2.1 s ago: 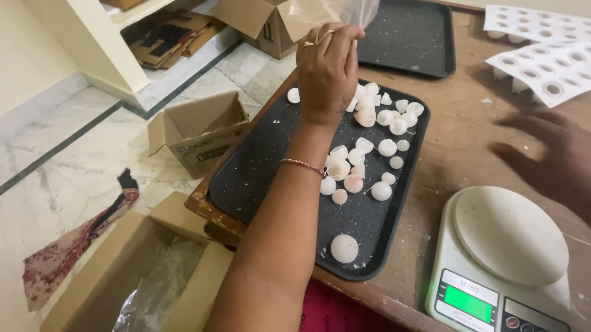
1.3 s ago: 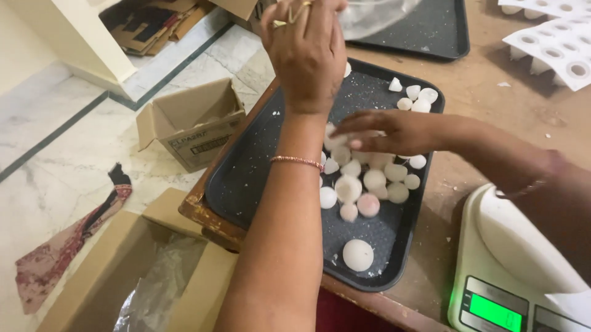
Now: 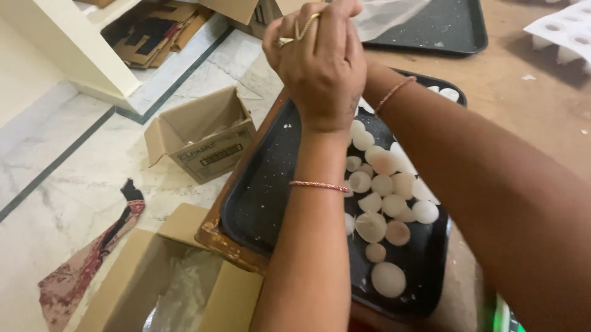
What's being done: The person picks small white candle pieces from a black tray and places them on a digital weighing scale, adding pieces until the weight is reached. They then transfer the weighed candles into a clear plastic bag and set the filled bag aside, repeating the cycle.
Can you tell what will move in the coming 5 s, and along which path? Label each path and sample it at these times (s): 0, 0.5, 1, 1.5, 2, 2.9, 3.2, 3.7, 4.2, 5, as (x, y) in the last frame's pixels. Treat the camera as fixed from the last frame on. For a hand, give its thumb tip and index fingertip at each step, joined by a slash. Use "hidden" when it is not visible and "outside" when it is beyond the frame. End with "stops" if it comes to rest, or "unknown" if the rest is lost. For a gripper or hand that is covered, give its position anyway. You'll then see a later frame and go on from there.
clear plastic zip bag: (388, 17) (393, 20) (421, 39) (433, 55) (434, 65) (435, 68) (434, 69) (430, 67) (431, 70) (433, 76)
large white candle piece: hidden (421, 198) (421, 198) (413, 201) (534, 170) (545, 219) stops
peach candle piece: (404, 184) (404, 184) (404, 184) (404, 184) (404, 184) (402, 202) (484, 174) outside stops
pink and white candle piece: (383, 162) (383, 162) (383, 162) (383, 162) (383, 162) (383, 162) (383, 162) (383, 162) (383, 162) (435, 171)
left hand: (347, 9)/(353, 5) (352, 22)/(356, 13) (377, 39)/(384, 38) (390, 53)/(397, 50) (393, 58)/(399, 58) (392, 61)/(402, 62) stops
right hand: (328, 43)/(327, 41) (358, 59)/(362, 58) (411, 141)/(390, 131) (413, 188)/(396, 171) (516, 193)/(500, 155) (399, 206)/(392, 187) (485, 198)/(473, 145) outside outside (446, 203)/(424, 158)

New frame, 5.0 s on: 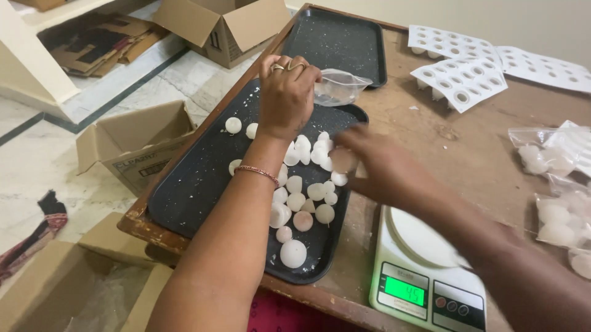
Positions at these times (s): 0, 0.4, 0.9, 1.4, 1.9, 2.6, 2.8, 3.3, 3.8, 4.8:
pink and white candle piece: (344, 160) (421, 217) stops
large ivory candle piece: (279, 215) (279, 215) (279, 215) (405, 188) (522, 184) (466, 229) (463, 210) (459, 203) (464, 196) (455, 200)
small white candle piece: hidden hidden hidden (392, 210) (492, 204) (449, 241) (454, 231) (449, 239) (450, 232) (465, 244)
right hand: (351, 184)/(335, 149) (439, 232)/(436, 206) (306, 224)/(291, 212) (410, 215)/(403, 193) (541, 199)/(530, 181) (483, 244)/(470, 226) (486, 219)/(461, 206) (472, 219)/(446, 187) (477, 211)/(456, 183) (466, 208)/(443, 186)

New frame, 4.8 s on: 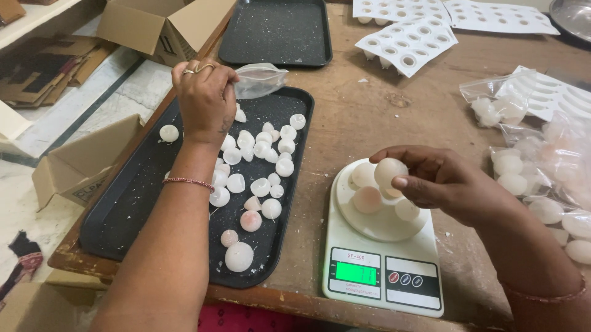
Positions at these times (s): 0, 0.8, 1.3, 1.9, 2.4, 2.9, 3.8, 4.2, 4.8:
clear plastic zip bag: (258, 80) (258, 79) (261, 80) (261, 78) (262, 77) (314, 85) (376, 141) (371, 105) (393, 123)
peach candle piece: (401, 189) (401, 189) (401, 189) (401, 189) (401, 189) (401, 189) (401, 189) (401, 189) (444, 137)
left hand: (229, 75)/(234, 81) (228, 75)/(233, 80) (228, 76)/(235, 82) (230, 75)/(238, 80) (231, 74)/(239, 79) (301, 97)/(309, 90) (354, 130)/(359, 128) (346, 125)/(355, 100) (364, 144)/(376, 112)
right hand: (399, 180)/(378, 161) (402, 160)/(390, 147) (416, 145)/(394, 152) (436, 128)/(420, 133) (436, 128)/(427, 130) (432, 132)/(426, 131) (397, 167)/(403, 169) (405, 170)/(416, 164) (427, 147)/(461, 119)

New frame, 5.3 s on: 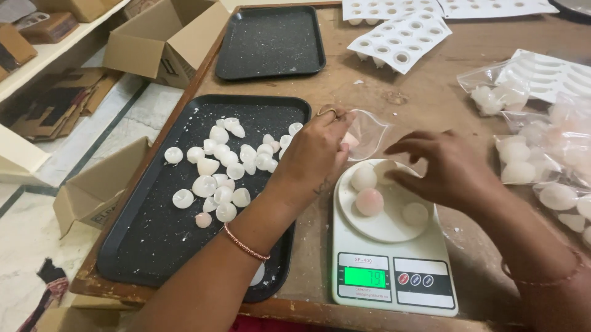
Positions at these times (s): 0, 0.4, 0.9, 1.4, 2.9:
clear plastic zip bag: (364, 134) (364, 137) (352, 132) (348, 137) (352, 137)
large white candle piece: (364, 178) (364, 178) (364, 178) (364, 178) (395, 138)
pink and white candle piece: (369, 202) (369, 202) (369, 202) (369, 202) (344, 145)
large ivory candle piece: (386, 172) (411, 128) (343, 136) (338, 141) hidden
left hand: (343, 147)/(355, 114) (346, 148)/(353, 114) (334, 140)/(339, 111) (334, 144)/(338, 120) (331, 140)/(340, 114)
right hand: (392, 165)/(393, 147) (395, 145)/(412, 124) (404, 207)/(401, 189) (382, 153)/(373, 139) (370, 159)/(392, 135)

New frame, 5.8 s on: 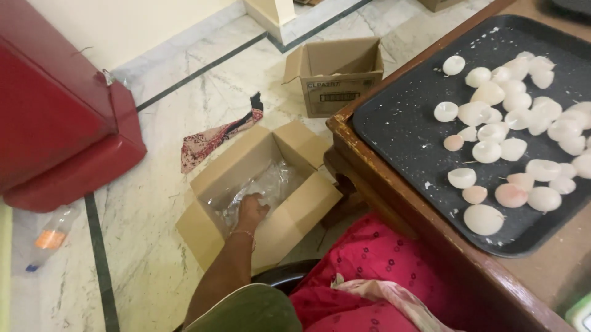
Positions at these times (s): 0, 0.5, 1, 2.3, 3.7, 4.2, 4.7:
clear plastic zip bag: (263, 187) (266, 166) outside outside outside stops
left hand: (268, 206)/(261, 195) (257, 161)/(253, 159) outside outside outside outside outside

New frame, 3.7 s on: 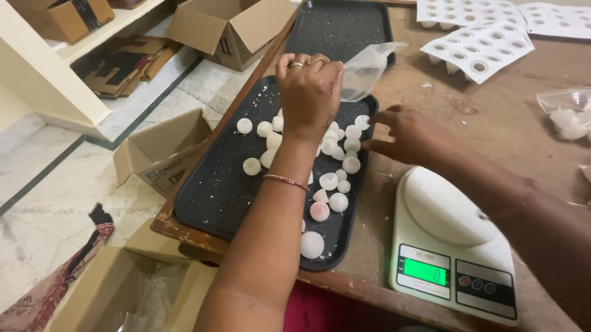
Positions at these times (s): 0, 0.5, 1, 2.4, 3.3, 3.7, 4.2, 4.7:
small white candle piece: (352, 145) (356, 148) (418, 139) (452, 174) stops
small white candle piece: (354, 132) (352, 132) hidden (496, 170) (484, 186) stops
handful of white candle pieces: hidden hidden hidden (337, 138) (337, 138) (337, 138) (331, 150) (325, 161)
left hand: (341, 67)/(337, 72) (340, 68)/(337, 74) (341, 69)/(339, 72) (351, 74)/(349, 77) (345, 74)/(345, 77) (345, 74)/(343, 78) stops
right hand: (366, 147)/(369, 123) (347, 149)/(345, 139) (413, 156)/(404, 145) (494, 182)/(491, 162) (487, 188)/(490, 172) (354, 159)/(354, 135) (317, 153)/(313, 141) (318, 175)/(309, 147)

